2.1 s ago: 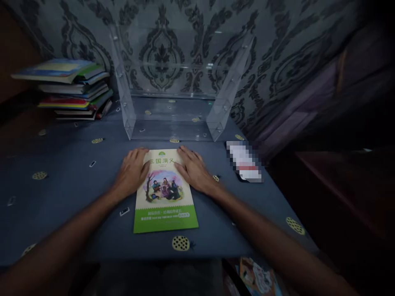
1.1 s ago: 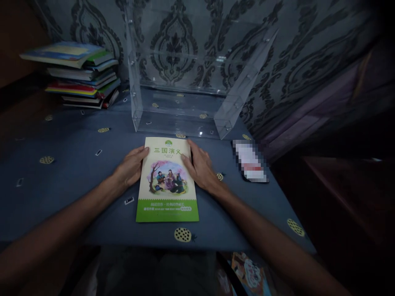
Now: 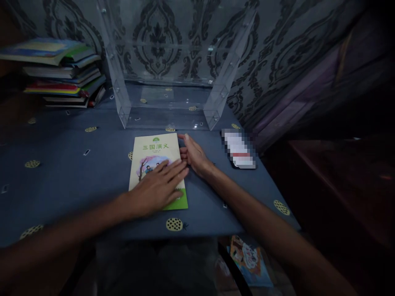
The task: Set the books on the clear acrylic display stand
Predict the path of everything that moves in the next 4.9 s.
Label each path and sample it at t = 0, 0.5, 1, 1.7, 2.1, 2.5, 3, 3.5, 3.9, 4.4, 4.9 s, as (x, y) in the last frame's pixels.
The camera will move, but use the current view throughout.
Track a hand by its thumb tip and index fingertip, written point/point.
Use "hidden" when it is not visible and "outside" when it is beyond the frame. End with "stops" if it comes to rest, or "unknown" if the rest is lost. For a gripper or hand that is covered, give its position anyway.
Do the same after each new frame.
cream and green illustrated book: (157, 167) (157, 167) (159, 168) (151, 177) (133, 165) (132, 167) (134, 168) (136, 166) (135, 166) (133, 167) (137, 165)
left hand: (184, 193)/(192, 174) (175, 219)/(189, 204) (141, 152)/(138, 138) (166, 179)/(162, 150) (137, 190)/(157, 174) (165, 175)/(161, 162) (169, 170)/(163, 168) (168, 170)/(166, 166) (168, 171)/(166, 167) (168, 174)/(163, 169) (169, 171)/(163, 171)
right hand: (181, 131)/(173, 137) (171, 152)/(173, 138) (171, 148)/(172, 139) (172, 151)/(171, 141) (176, 149)/(173, 149) (175, 151)/(172, 150) (184, 161)/(178, 158) stops

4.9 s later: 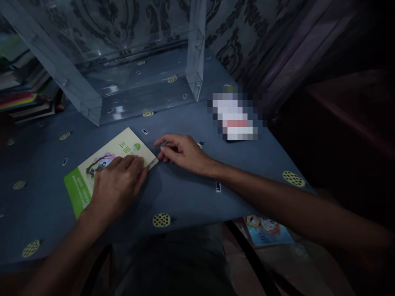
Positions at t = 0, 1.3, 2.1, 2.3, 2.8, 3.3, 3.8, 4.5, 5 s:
cream and green illustrated book: (110, 166) (108, 174) (119, 158) (118, 159) (116, 159) (116, 159) (115, 160) (122, 159) (126, 163)
left hand: (144, 165)/(142, 165) (80, 191)/(81, 174) (112, 202)/(117, 182) (110, 204)/(119, 187) (104, 201)/(117, 191) (101, 201)/(118, 191) (102, 207)/(116, 193) (107, 144)/(109, 139) (111, 137)/(111, 140)
right hand: (161, 149)/(153, 149) (153, 164)/(149, 166) (151, 152)/(143, 150) (138, 174)/(132, 173) (127, 191)/(121, 190) (123, 192)/(122, 191) (122, 204)/(118, 200) (124, 215)/(117, 204) (138, 169)/(133, 155)

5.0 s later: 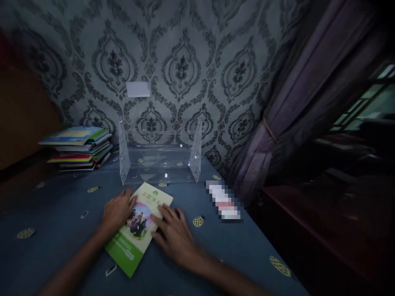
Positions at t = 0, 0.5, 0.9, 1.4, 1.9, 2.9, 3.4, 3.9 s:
cream and green illustrated book: (139, 224) (136, 227) (136, 223) (147, 213) (149, 211) (186, 85) (192, 88) (184, 106)
right hand: (151, 233)/(149, 217) (151, 223)/(160, 199) (152, 225)/(161, 198) (164, 211)/(160, 199) (169, 204)/(161, 202) (203, 83)/(200, 82) (208, 87)/(205, 85) (199, 101)/(196, 99)

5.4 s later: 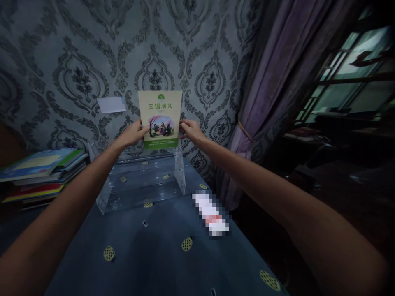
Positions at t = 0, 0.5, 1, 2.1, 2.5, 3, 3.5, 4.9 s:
glossy light blue book: (36, 163) (36, 163) (36, 163) (29, 165) (31, 165) (24, 185) (33, 234) (93, 290)
right hand: (180, 124)/(174, 124) (184, 148)/(180, 147) (133, 235)/(129, 238) (105, 257)/(106, 258) (107, 257)/(106, 259) (103, 260)/(104, 260) (102, 262)/(104, 260) (114, 291)/(120, 257)

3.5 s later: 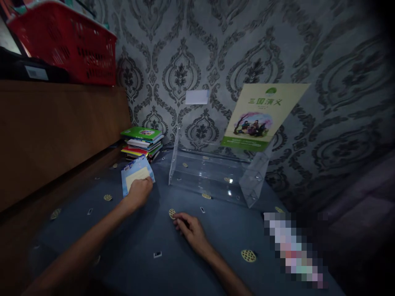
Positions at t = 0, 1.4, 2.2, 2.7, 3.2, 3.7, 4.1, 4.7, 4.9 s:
glossy light blue book: (138, 176) (164, 232) (167, 239) (165, 240) (165, 240) (166, 240) stops
left hand: (144, 187)/(148, 185) (163, 197)/(166, 190) (175, 198)/(176, 195) (151, 191)/(154, 184) (154, 196)/(157, 190) (154, 207)/(161, 197) (156, 212)/(162, 204) outside (162, 295)/outside
right hand: (175, 218)/(171, 218) (183, 243)/(183, 224) (188, 277)/(186, 263) (151, 218)/(147, 211) (154, 213)/(152, 198) (169, 211)/(166, 199) (185, 214)/(179, 204) (185, 213)/(181, 203) (186, 212)/(183, 205)

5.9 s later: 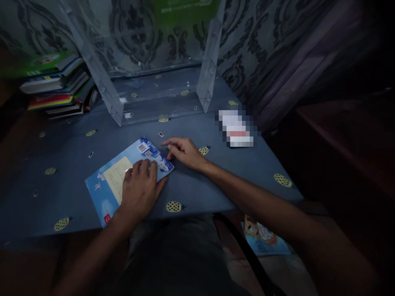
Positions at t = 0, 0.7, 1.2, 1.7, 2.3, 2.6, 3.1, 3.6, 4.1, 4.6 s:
glossy light blue book: (127, 176) (137, 170) (137, 170) (136, 171) (135, 177) (128, 176) (128, 180) (130, 177) (140, 168) (135, 165)
left hand: (162, 176)/(155, 163) (162, 165)/(159, 170) (161, 166)/(159, 172) (161, 168)/(159, 174) (166, 175)/(164, 167) (161, 183)/(166, 171) (108, 183)/(114, 172) (109, 186)/(112, 175) (153, 199)/(146, 184) (150, 197)/(158, 183)
right hand: (168, 147)/(159, 146) (172, 149)/(163, 149) (173, 149)/(163, 148) (173, 148)/(163, 147) (171, 155)/(160, 154) (170, 169)/(162, 167) (176, 167)/(158, 167) (166, 154)/(158, 155) (151, 133)/(149, 137) (154, 137)/(150, 138)

